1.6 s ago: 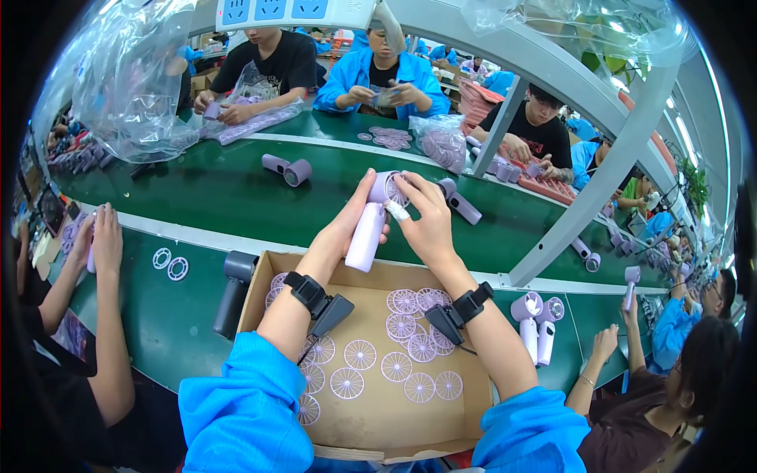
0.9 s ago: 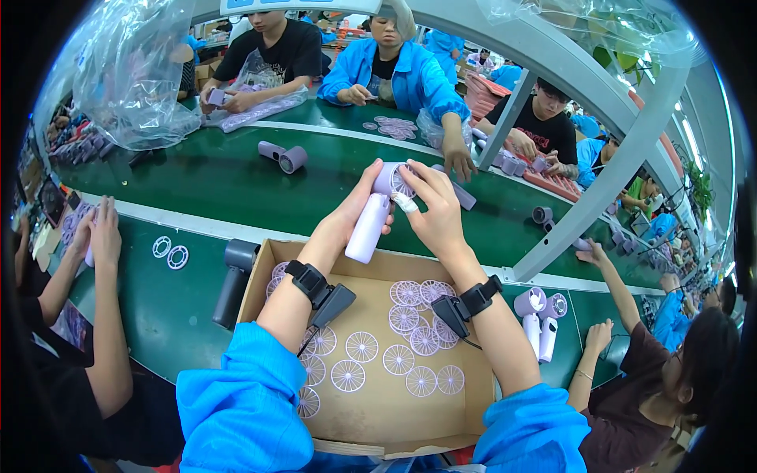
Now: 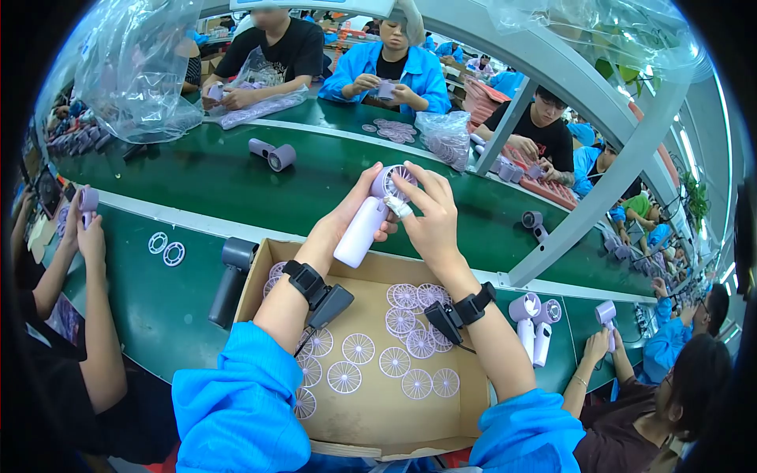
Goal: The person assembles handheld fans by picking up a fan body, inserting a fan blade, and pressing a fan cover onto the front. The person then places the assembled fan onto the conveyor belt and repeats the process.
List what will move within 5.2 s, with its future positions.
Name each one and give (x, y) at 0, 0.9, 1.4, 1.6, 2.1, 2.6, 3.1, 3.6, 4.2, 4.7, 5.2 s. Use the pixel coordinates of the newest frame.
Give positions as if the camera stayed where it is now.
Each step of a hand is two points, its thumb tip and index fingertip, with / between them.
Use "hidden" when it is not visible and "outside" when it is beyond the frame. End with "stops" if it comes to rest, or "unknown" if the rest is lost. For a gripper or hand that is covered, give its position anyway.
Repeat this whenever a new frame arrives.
lilac handheld fan body: (370, 215) (388, 222) (376, 189) (378, 186) (380, 184) (371, 185) (385, 197) stops
left hand: (378, 161)/(395, 203) (411, 195)/(400, 176) (399, 186)/(362, 137) (399, 186)/(363, 137) (396, 186)/(367, 138) (386, 176)/(353, 139) (398, 198)/(388, 149) stops
right hand: (401, 201)/(396, 178) (416, 187)/(413, 174) (406, 195)/(400, 181) (408, 198)/(399, 176) (406, 203)/(404, 179) (401, 205)/(402, 179) (401, 201)/(404, 172) (404, 202)/(405, 174) (409, 199)/(407, 173) (404, 202)/(405, 175) (408, 202)/(402, 177)

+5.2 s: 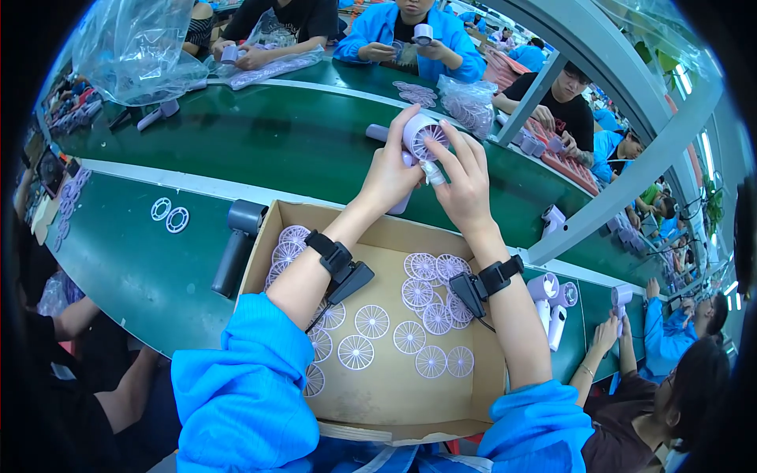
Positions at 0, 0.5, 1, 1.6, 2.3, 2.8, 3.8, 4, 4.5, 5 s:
lilac handheld fan body: (412, 158) (412, 162) (412, 162) (417, 162) (423, 165) (425, 164) (423, 148) (422, 145) (434, 162) (430, 161)
lilac spoked fan cover: (431, 142) (432, 140) (431, 140) (435, 138) (437, 139) (437, 137) (447, 140) stops
left hand: (427, 160)/(414, 105) (428, 164)/(421, 113) (428, 163)/(420, 113) (437, 162)/(419, 113) (437, 165)/(412, 110) (440, 161)/(410, 110) (433, 160)/(435, 100) (433, 158)/(434, 98) (446, 170)/(429, 111) (444, 165)/(422, 109)
right hand: (432, 166)/(428, 140) (432, 167)/(427, 140) (431, 166)/(427, 139) (431, 162)/(431, 136) (433, 162)/(437, 134) (435, 161)/(438, 133) (443, 159)/(441, 137) (444, 159)/(442, 137) (441, 158)/(450, 133) (434, 161)/(449, 139)

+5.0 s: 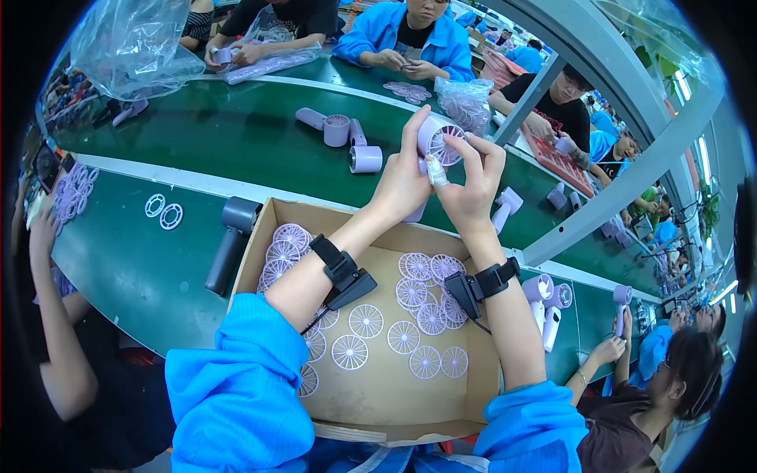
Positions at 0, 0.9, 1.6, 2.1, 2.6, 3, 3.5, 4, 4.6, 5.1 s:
lilac handheld fan body: (429, 161) (429, 161) (430, 163) (430, 164) (431, 163) (430, 163) (427, 167) (423, 175) (421, 172) (372, 151)
lilac spoked fan cover: (448, 144) (447, 147) hidden hidden (445, 144) (444, 144) (438, 139) (436, 144) (433, 151) hidden
left hand: (443, 165)/(422, 108) (444, 166)/(421, 110) (445, 168)/(421, 110) (446, 167)/(420, 110) (444, 166)/(417, 112) (444, 167)/(418, 113) (444, 166)/(421, 117) (432, 147)/(430, 119) (444, 167)/(425, 133) (432, 185)/(433, 183)

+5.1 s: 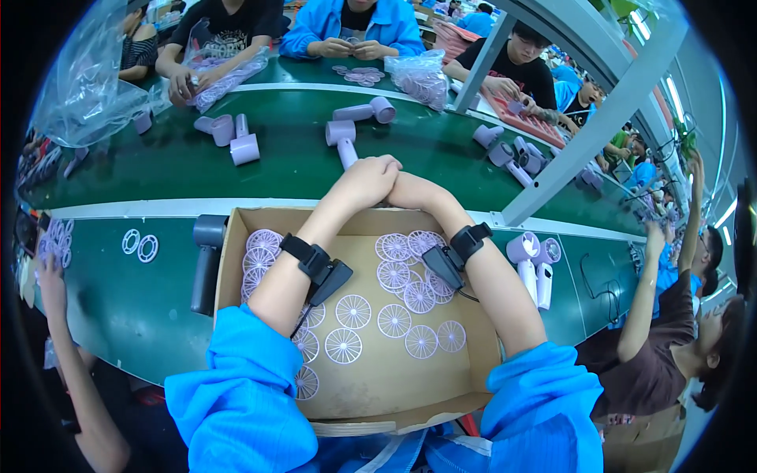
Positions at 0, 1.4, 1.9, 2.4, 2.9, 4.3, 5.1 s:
lilac handheld fan body: (510, 164) (444, 136) (349, 146) (353, 142) (346, 147) (372, 136) (368, 142)
lilac spoked fan cover: (352, 311) (352, 311) (352, 311) (352, 315) hidden (409, 140) (393, 138)
left hand: (393, 163)/(394, 161) (418, 166)/(405, 182) (370, 122)/(362, 122) (375, 122)/(360, 122) (365, 124)/(334, 115) (401, 142)/(358, 84) (391, 140)/(360, 93)
right hand: (378, 194)/(368, 188) (450, 135)/(443, 138) (382, 252)/(364, 229) (372, 314)/(352, 294) (386, 345)/(359, 330) (413, 143)/(412, 127) (397, 153)/(396, 133)

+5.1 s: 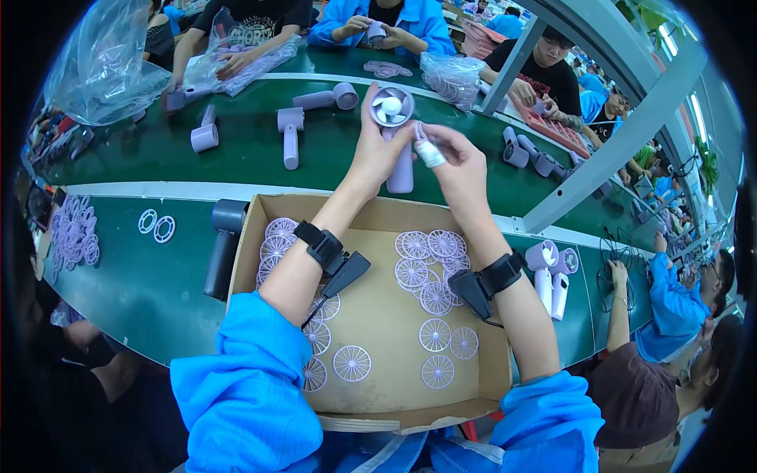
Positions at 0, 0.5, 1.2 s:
lilac handheld fan body: (395, 136) (421, 147) (426, 148)
lilac spoked fan cover: (420, 134) (433, 121) (437, 123)
left hand: (418, 135)/(389, 87) (429, 148)/(420, 93) (434, 152)/(426, 98)
right hand: (423, 149)/(423, 129) (428, 145)/(433, 118) (432, 146)/(432, 124)

